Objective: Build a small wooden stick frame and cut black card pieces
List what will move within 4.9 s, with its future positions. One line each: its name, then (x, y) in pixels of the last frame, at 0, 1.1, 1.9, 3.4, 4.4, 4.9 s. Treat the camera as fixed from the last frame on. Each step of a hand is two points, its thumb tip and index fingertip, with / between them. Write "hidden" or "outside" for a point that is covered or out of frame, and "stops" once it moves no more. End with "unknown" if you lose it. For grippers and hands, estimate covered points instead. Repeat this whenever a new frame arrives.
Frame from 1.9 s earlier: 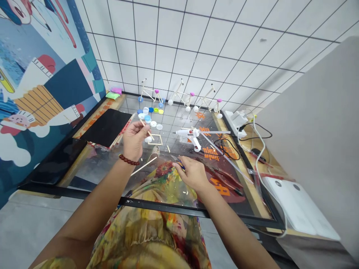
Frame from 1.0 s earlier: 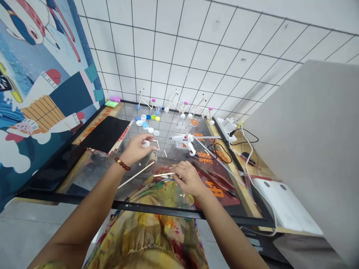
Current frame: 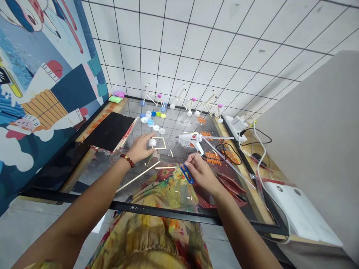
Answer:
wooden stick frame with white bottle-cap wheel: (159, 143) (166, 147) (172, 153) (162, 160) (171, 151) (172, 154)
left hand: (155, 149)/(156, 133) (158, 139)/(162, 144) (166, 146)/(166, 146) (169, 153)/(168, 157) (167, 151)/(165, 150) (168, 152)/(168, 150)

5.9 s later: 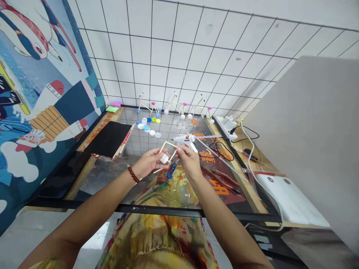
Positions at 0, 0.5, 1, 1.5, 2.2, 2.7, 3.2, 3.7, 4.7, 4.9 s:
wooden stick frame with white bottle-cap wheel: (168, 152) (168, 153) (169, 153) (168, 154) (167, 154) (167, 154) (167, 156) (162, 163) stops
left hand: (164, 153)/(168, 151) (168, 159)/(168, 155) (167, 158)/(167, 155) (165, 154)/(166, 154) (162, 151)/(165, 154) (162, 152)/(165, 155) (164, 152)/(166, 155) (165, 156)/(165, 155) (162, 149)/(169, 150) (161, 147)/(170, 154)
right hand: (177, 149)/(175, 147) (177, 149)/(176, 151) (177, 151)/(176, 149) (172, 154)/(173, 152) (176, 151)/(175, 152) (179, 149)/(174, 152) (173, 154)/(173, 152) (163, 161)/(164, 160) (165, 157)/(161, 155) (165, 157)/(162, 156)

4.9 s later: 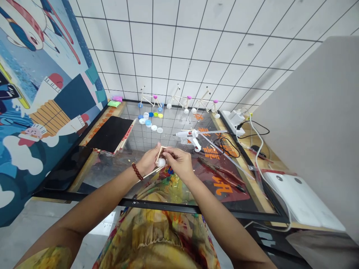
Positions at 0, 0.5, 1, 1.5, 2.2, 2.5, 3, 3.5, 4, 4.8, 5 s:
wooden stick frame with white bottle-cap wheel: (162, 156) (165, 150) (165, 155) (165, 155) (167, 154) (165, 144) (163, 144) (158, 145) (158, 145) stops
left hand: (162, 142)/(171, 150) (161, 143)/(168, 148) (165, 148)/(167, 151) (165, 148)/(167, 153) (166, 149)/(168, 150) (161, 145)/(165, 145) (167, 156)/(158, 134) (154, 142)/(154, 139) (158, 152)/(155, 136) (161, 152)/(160, 143) (163, 153)/(161, 145)
right hand: (165, 153)/(162, 152) (172, 148)/(170, 147) (174, 150)/(173, 147) (172, 152)/(171, 149) (173, 150)/(173, 146) (173, 148)/(172, 144) (171, 148)/(170, 145) (162, 142)/(163, 143) (164, 148)/(164, 141) (165, 145)/(166, 144) (170, 141)/(169, 138)

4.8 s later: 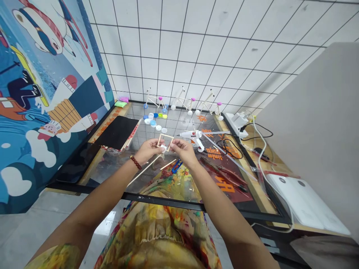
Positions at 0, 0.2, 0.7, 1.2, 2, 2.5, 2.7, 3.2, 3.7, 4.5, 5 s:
wooden stick frame with white bottle-cap wheel: (165, 143) (166, 144) (167, 150) (163, 154) (163, 148) (164, 144) (163, 144) (163, 145) (167, 148) (168, 151) (168, 152)
left hand: (166, 150)/(165, 141) (168, 151)/(166, 143) (170, 150)/(170, 145) (168, 146)/(167, 148) (161, 138)/(160, 139) (164, 142)/(169, 142) (161, 141)/(168, 140) (159, 139)/(169, 143) (162, 140)/(167, 147) (163, 141)/(165, 148) (163, 141)/(165, 150)
right hand: (170, 144)/(171, 143) (175, 140)/(174, 137) (174, 141)/(175, 144) (171, 141)/(172, 145) (165, 146)/(169, 147) (170, 142)/(168, 141) (187, 146)/(187, 145) (182, 154)/(180, 150) (174, 146)/(173, 147) stops

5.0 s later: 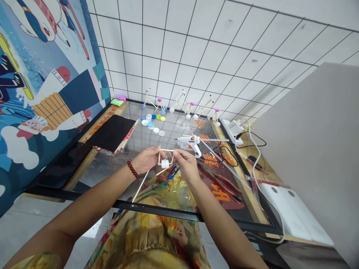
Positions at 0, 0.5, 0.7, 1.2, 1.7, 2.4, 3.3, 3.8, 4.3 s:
wooden stick frame with white bottle-cap wheel: (166, 158) (165, 158) (165, 156) (164, 148) (166, 150) (161, 146) (149, 137) stops
long wooden stick: (143, 182) (143, 182) (143, 182) (143, 182) (143, 182) (143, 182) (158, 169) (161, 164) (161, 164)
left hand: (162, 146)/(163, 155) (163, 150)/(163, 157) (161, 143)/(165, 152) (169, 160)/(166, 141) (165, 161)/(167, 142) (161, 155)/(160, 139) (156, 141)/(149, 135) stops
right hand: (173, 152)/(171, 153) (173, 153)/(170, 153) (174, 152)/(171, 153) (183, 148)/(176, 147) (180, 149)/(175, 147) (175, 151)/(172, 151) (159, 172)/(154, 169) (162, 169)/(157, 165) (163, 167)/(158, 163)

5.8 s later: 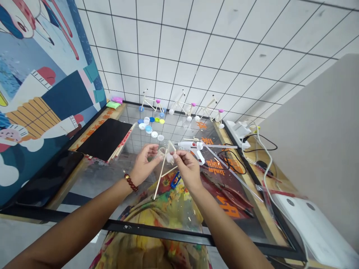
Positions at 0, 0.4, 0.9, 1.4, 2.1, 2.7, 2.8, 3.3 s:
wooden stick frame with white bottle-cap wheel: (171, 152) (168, 157) (168, 164) (172, 165) (177, 172) stops
left hand: (163, 158)/(161, 147) (166, 156)/(171, 154) (166, 158)/(170, 160) (166, 160)/(168, 165) (169, 167)/(169, 169) (171, 171)/(169, 173) stops
right hand: (174, 155)/(173, 155) (167, 163)/(163, 161) (173, 160)/(173, 157) (176, 159)/(175, 157) (169, 168)/(169, 166) (170, 170)/(170, 171) stops

